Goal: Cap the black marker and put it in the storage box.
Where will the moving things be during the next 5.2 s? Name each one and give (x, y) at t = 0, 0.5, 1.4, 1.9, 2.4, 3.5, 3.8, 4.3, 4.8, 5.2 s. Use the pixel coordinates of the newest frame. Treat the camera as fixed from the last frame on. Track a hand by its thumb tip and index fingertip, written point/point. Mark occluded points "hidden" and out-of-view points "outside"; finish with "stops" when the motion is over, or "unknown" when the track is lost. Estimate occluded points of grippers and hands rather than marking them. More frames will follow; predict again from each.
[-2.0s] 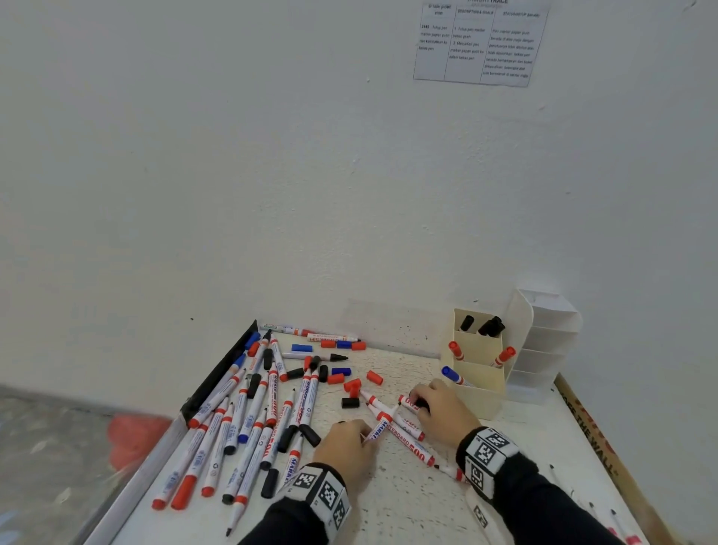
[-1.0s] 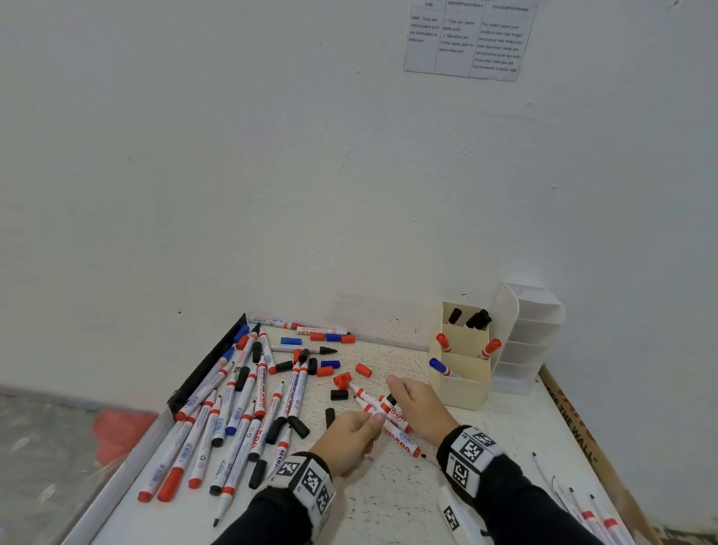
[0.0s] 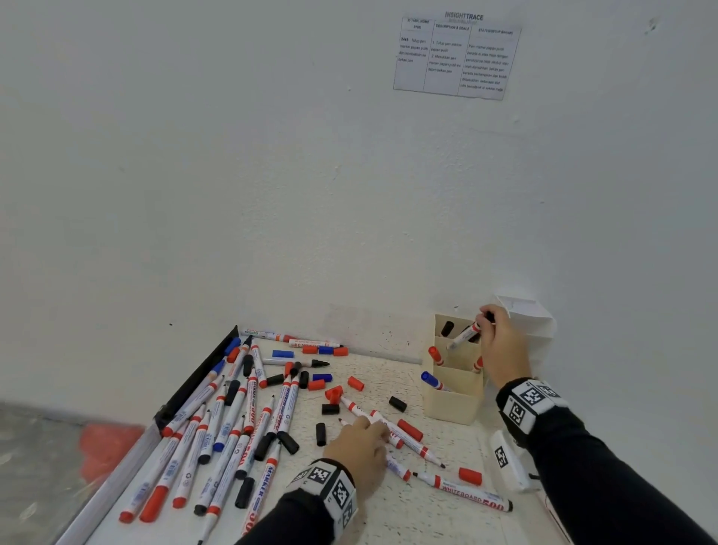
white marker with black tip: (466, 335) (449, 329) hidden hidden hidden hidden hidden hidden hidden hidden
black marker cap: (487, 318) (456, 320) (448, 329) stops
white marker with red tip: (394, 464) (343, 411) (291, 416) (305, 428) (314, 429) (338, 440) (340, 442) (363, 456) (368, 468) (367, 460)
red marker cap: (470, 476) (470, 476) (470, 476) (470, 476) (470, 476) (461, 476) (463, 470) (408, 477) (395, 463) (392, 452)
black marker cap: (321, 434) (321, 434) (325, 435) (350, 412) (373, 418) (375, 358) stops
left hand: (384, 444)/(390, 434) (357, 446)/(362, 435) (291, 420)/(291, 400) (300, 429)/(305, 415) (321, 434)/(314, 416) (342, 442)/(338, 427) (345, 445)/(341, 431) (361, 453)/(369, 441) (367, 461)/(377, 456) (376, 463)/(380, 467)
right hand: (483, 316)/(478, 311) (455, 319)/(454, 317) (317, 440)/(319, 430) (348, 417)/(340, 408) (368, 424)/(360, 406) (462, 468)/(448, 453) (465, 463)/(458, 464) (410, 475)/(396, 468) (397, 464)/(383, 455) (385, 419)/(391, 456)

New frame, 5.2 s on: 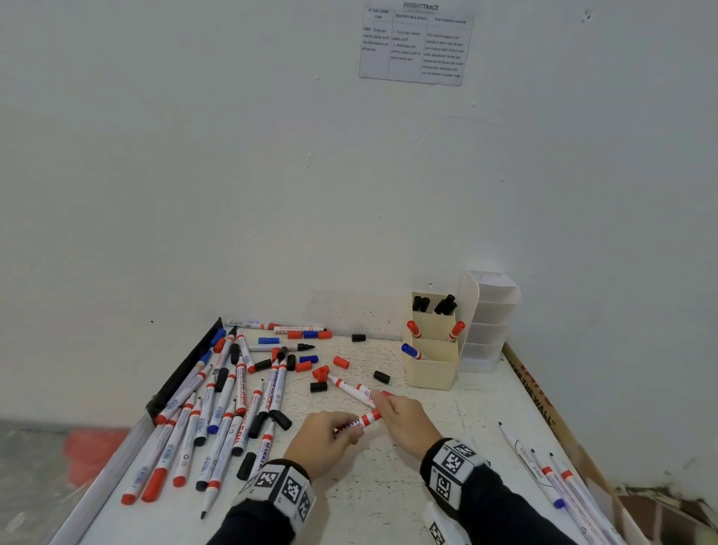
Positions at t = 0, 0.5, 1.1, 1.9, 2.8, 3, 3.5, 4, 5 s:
white marker with red tip: (356, 424) (394, 413) (479, 343) hidden (413, 333) (413, 333) (413, 333) (413, 333) hidden
red marker cap: (378, 414) (404, 402) (509, 321) hidden (412, 322) stops
white marker with black tip: (447, 444) (447, 444) (459, 435) (280, 339) (259, 376) (276, 379) (290, 392) (286, 403) (436, 310)
black marker cap: (319, 387) (319, 387) (319, 387) (319, 387) (323, 364) (312, 362) (327, 375) (318, 381) (460, 294)
left hand: (364, 426)/(368, 429) (397, 409)/(406, 426) (413, 438)/(420, 426) (295, 344)/(305, 348) (276, 388)/(272, 377) (288, 391)/(289, 376) (317, 398)/(311, 388) (307, 387)/(315, 406) (295, 427)/(279, 427)
right hand: (370, 387)/(378, 419) (398, 384)/(403, 402) (498, 324)/(495, 320) (425, 313)/(421, 309) (316, 363)/(311, 356) (315, 359)/(310, 350) (320, 350)/(322, 375) (313, 358)/(315, 382) (456, 293)/(455, 289)

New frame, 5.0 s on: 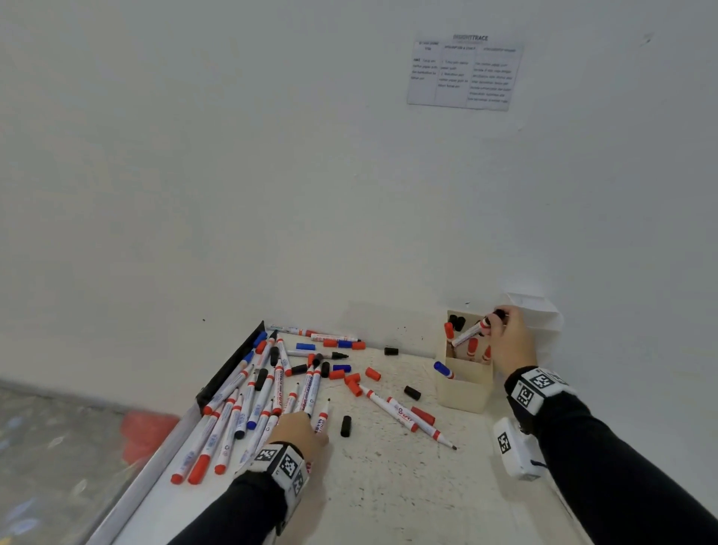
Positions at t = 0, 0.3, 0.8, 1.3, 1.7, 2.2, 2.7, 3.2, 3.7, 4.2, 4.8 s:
white marker with black tip: (471, 331) (483, 315) hidden hidden hidden hidden hidden hidden hidden hidden hidden
black marker cap: (498, 316) (500, 304) (466, 319) hidden hidden hidden hidden hidden hidden hidden hidden
white marker with black tip: (321, 423) (336, 423) (341, 409) (340, 410) (353, 411) (368, 421) (374, 414) (382, 421) (388, 419) (390, 420) (378, 415)
black marker cap: (346, 426) (346, 426) (346, 426) (346, 426) (396, 420) (405, 404) (408, 405) (404, 412) (406, 413) (400, 413) (410, 404)
left hand: (327, 432)/(311, 430) (344, 411)/(337, 419) (345, 396)/(341, 401) (341, 393)/(339, 396) (357, 407)/(353, 408) (363, 421)/(367, 414) (362, 418)/(369, 413) (371, 417)/(380, 415) (384, 420)/(386, 427) (386, 413)/(390, 438) (343, 409)/(339, 401)
right hand: (494, 315)/(492, 310) (496, 306)/(494, 299) (474, 322)/(467, 313) (396, 375)/(392, 377) (402, 421)/(393, 416) (407, 406)/(396, 397) (413, 409)/(401, 400) (403, 395)/(401, 414) (407, 387)/(411, 420) (402, 389)/(406, 416) (417, 383)/(409, 407)

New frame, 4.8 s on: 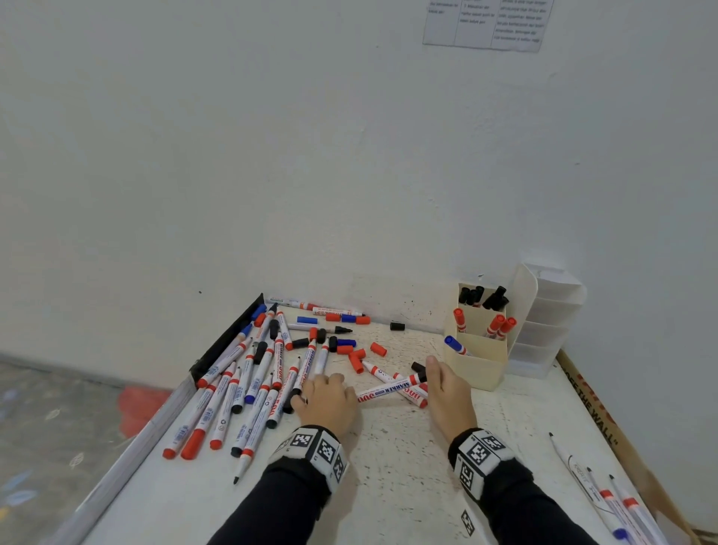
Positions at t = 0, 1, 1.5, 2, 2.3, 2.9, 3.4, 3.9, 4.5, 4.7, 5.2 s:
white marker with black tip: (385, 390) (488, 281) hidden hidden hidden hidden hidden hidden hidden hidden hidden
black marker cap: (423, 376) (512, 258) (478, 295) hidden hidden hidden hidden hidden hidden hidden hidden
white marker with black tip: (321, 360) (329, 364) (329, 366) (303, 333) (305, 356) (353, 390) (359, 390) (365, 396) (407, 349) (461, 312) (494, 287)
black marker cap: (322, 399) (322, 399) (322, 399) (322, 399) (320, 419) (385, 378) (382, 377) (377, 379) (436, 315) (497, 277) (529, 263)
left hand: (346, 384)/(342, 375) (340, 375)/(338, 378) (328, 377)/(315, 359) (304, 362)/(299, 350) (288, 374)/(289, 378) (337, 381)/(339, 380) (347, 388)/(352, 382) (358, 391)/(353, 423) (376, 381)/(372, 371) (394, 393)/(389, 373) (406, 393)/(408, 384)
right hand: (427, 356)/(418, 381) (504, 253)/(502, 256) (475, 294)/(473, 297) (358, 378)/(354, 373) (323, 422)/(322, 412) (384, 385)/(374, 376) (382, 356)/(385, 384) (377, 358)/(381, 385) (430, 308)/(424, 311) (485, 277)/(480, 278) (516, 270)/(511, 264)

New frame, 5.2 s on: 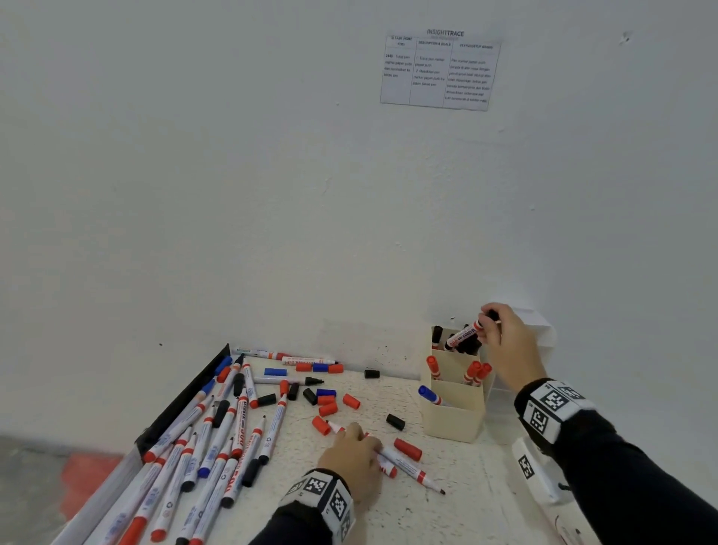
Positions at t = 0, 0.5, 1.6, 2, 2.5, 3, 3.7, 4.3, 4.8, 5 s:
white marker with black tip: (463, 335) (446, 338) hidden hidden hidden hidden hidden hidden hidden hidden
black marker cap: (491, 316) (456, 327) hidden hidden hidden hidden hidden hidden hidden hidden
white marker with red tip: (365, 451) (323, 419) (264, 432) (259, 450) (324, 466) (334, 474) (346, 478) (376, 428) (467, 358) (456, 367)
red marker cap: (321, 425) (321, 425) (321, 425) (308, 423) (382, 443) (377, 454) (365, 463) (398, 395) (489, 330) (471, 348)
white marker with red tip: (406, 466) (406, 466) (406, 466) (406, 466) (406, 466) (406, 466) (406, 466) (406, 466) (388, 500) (361, 455)
left hand: (378, 455)/(381, 442) (354, 456)/(348, 446) (278, 437)/(274, 418) (280, 456)/(278, 431) (319, 471)/(329, 449) (320, 482)/(338, 460) (349, 476)/(346, 501) (370, 447)/(362, 418) (367, 475)/(374, 463) (355, 469)/(350, 461)
right hand: (484, 317)/(478, 310) (456, 328)/(453, 321) (327, 411)/(318, 399) (317, 428)/(315, 427) (377, 442)/(373, 431) (384, 453)/(372, 444) (366, 427)/(373, 468) (393, 382)/(390, 391) (487, 328)/(481, 324) (470, 346)/(465, 336)

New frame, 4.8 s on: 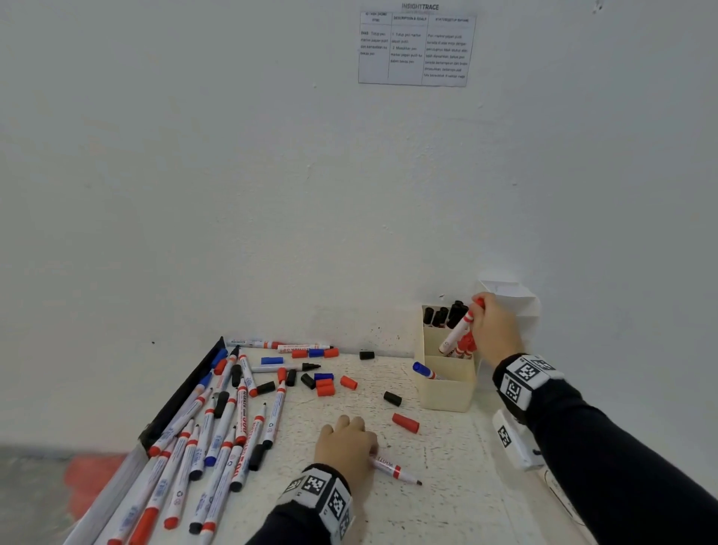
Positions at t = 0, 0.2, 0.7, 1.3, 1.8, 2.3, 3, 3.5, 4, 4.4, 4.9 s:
white marker with red tip: (458, 333) (447, 342) (454, 350) (454, 350) (454, 350) (454, 350) (454, 350) hidden hidden hidden hidden
red marker cap: (478, 305) (462, 323) (469, 335) (469, 335) (469, 335) (469, 335) (469, 335) hidden hidden hidden hidden
white marker with red tip: (390, 470) (362, 431) (305, 425) (304, 419) (315, 410) (332, 402) (341, 374) (449, 333) (440, 345) (444, 342) (448, 339)
red marker cap: (349, 383) (349, 383) (349, 383) (349, 389) (343, 374) (350, 385) (367, 338) (471, 295) (458, 334) (457, 330) (455, 325)
white marker with black tip: (274, 417) (274, 417) (274, 417) (274, 417) (274, 417) (274, 417) (274, 417) (294, 406) (306, 400) (290, 399) (282, 396)
left hand: (369, 449)/(375, 438) (357, 445)/(352, 438) (315, 426)/(309, 432) (318, 425)/(311, 431) (317, 419)/(315, 410) (334, 402)/(341, 416) (314, 419)/(292, 405) (308, 437)/(306, 418) (316, 424)/(301, 396) (305, 418)/(286, 399) (298, 416)/(280, 395)
right hand: (475, 303)/(470, 299) (460, 321)/(454, 312) (391, 335)/(383, 336) (347, 395)/(344, 394) (345, 369)/(338, 361) (342, 364)/(352, 391) (360, 323)/(361, 337) (461, 291)/(462, 295) (454, 331)/(451, 329) (420, 332)/(411, 332) (336, 410)/(319, 386)

